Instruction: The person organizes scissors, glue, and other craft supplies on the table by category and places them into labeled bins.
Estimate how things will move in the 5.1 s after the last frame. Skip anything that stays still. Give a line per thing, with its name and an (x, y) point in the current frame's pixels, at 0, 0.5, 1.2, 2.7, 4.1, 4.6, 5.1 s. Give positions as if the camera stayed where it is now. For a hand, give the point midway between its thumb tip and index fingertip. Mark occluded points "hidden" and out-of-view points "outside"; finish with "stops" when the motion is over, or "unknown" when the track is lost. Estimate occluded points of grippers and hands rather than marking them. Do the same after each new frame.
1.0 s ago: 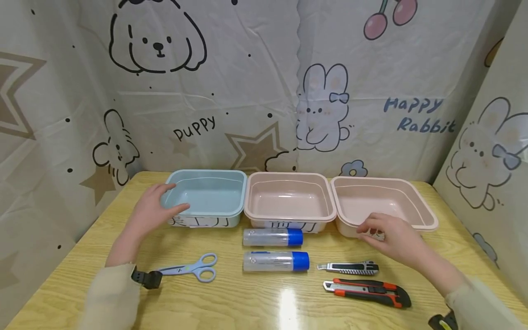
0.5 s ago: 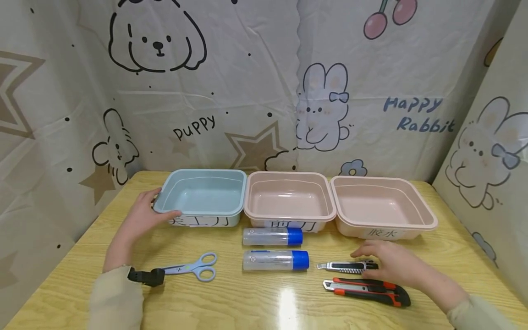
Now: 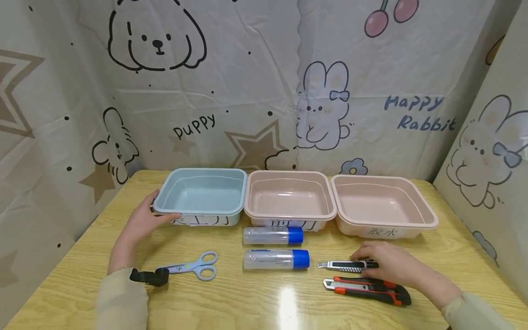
small black and silver utility knife: (349, 266) (343, 260) (332, 242) (230, 199) hidden hidden hidden
right hand: (351, 265) (348, 259) (337, 244) (240, 200) (223, 197) (240, 201) (282, 216)

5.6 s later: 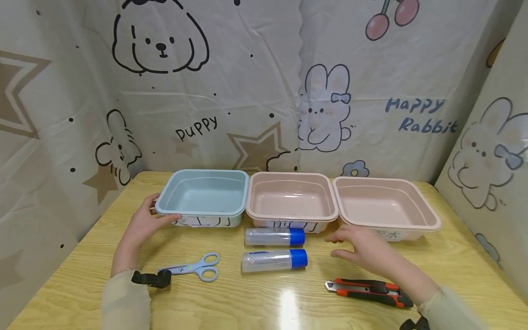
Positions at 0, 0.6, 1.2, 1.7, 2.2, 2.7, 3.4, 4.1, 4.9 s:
large red and black utility knife: (370, 291) (370, 291) (368, 292) (358, 282) (332, 262) (298, 237) (274, 221) (256, 210) (230, 202)
right hand: (325, 245) (357, 287) (369, 291) (360, 282) (337, 258) (306, 234) (285, 219) (266, 210) (239, 202)

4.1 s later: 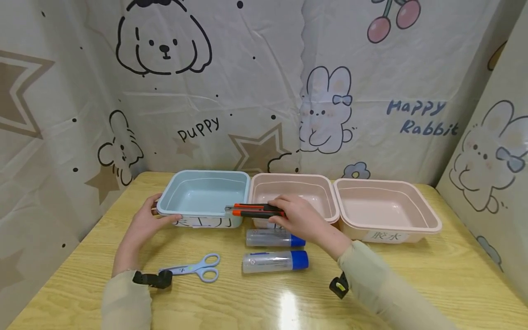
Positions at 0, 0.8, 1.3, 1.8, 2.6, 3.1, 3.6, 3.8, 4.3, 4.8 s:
large red and black utility knife: (257, 211) (232, 203) (218, 200) (213, 198) (212, 207) stops
light blue scissors: (196, 269) (196, 269) (196, 269) (196, 269) (196, 269) (196, 269) (196, 269) (196, 270) (195, 270) (208, 253)
right hand: (268, 211) (240, 203) (226, 199) (221, 198) (217, 204) (210, 228) (207, 265) (207, 269) (207, 268) (221, 249)

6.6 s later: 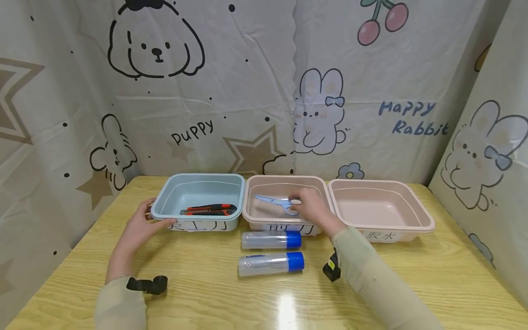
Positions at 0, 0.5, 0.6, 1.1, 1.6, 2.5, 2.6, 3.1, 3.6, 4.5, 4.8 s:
left hand: (167, 206) (167, 206) (167, 206) (168, 206) (168, 206) (188, 203) (194, 202) (228, 211) (251, 226) (276, 262) (275, 263)
right hand: (287, 202) (292, 203) (293, 202) (305, 199) (332, 198) (387, 208) (391, 209) (411, 214) (410, 217) (415, 217) (415, 217)

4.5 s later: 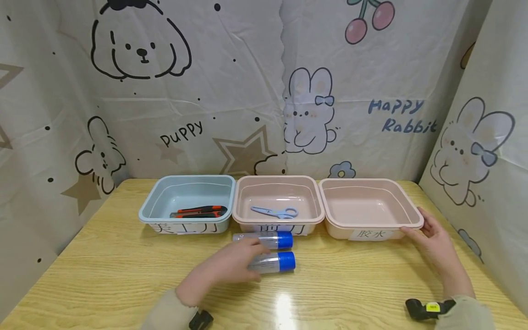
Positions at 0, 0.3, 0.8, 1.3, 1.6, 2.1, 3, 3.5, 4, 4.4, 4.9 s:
clear glue bottle with blue cap: (263, 264) (263, 265) (271, 265) (303, 253) (324, 240) (344, 223) (371, 208) (371, 214) (364, 219) stops
left hand: (267, 263) (265, 264) (272, 262) (299, 250) (316, 238) (334, 223) (360, 206) (361, 211) (358, 214) (358, 213) (341, 223)

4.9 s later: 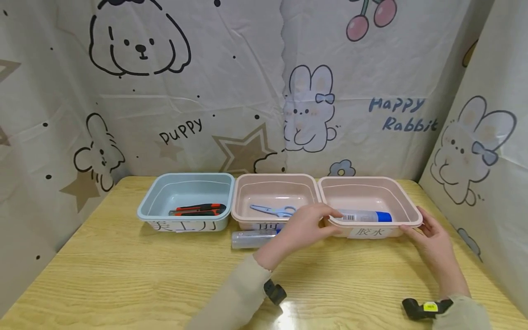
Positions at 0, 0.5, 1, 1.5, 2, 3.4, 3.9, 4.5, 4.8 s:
clear glue bottle with blue cap: (259, 238) (259, 238) (259, 238) (263, 240) (263, 245) (302, 238) (329, 224) (352, 208) (362, 202)
left hand: (340, 222) (308, 237) (279, 243) (269, 240) (265, 247) (290, 235) (315, 223) (335, 206) (345, 201)

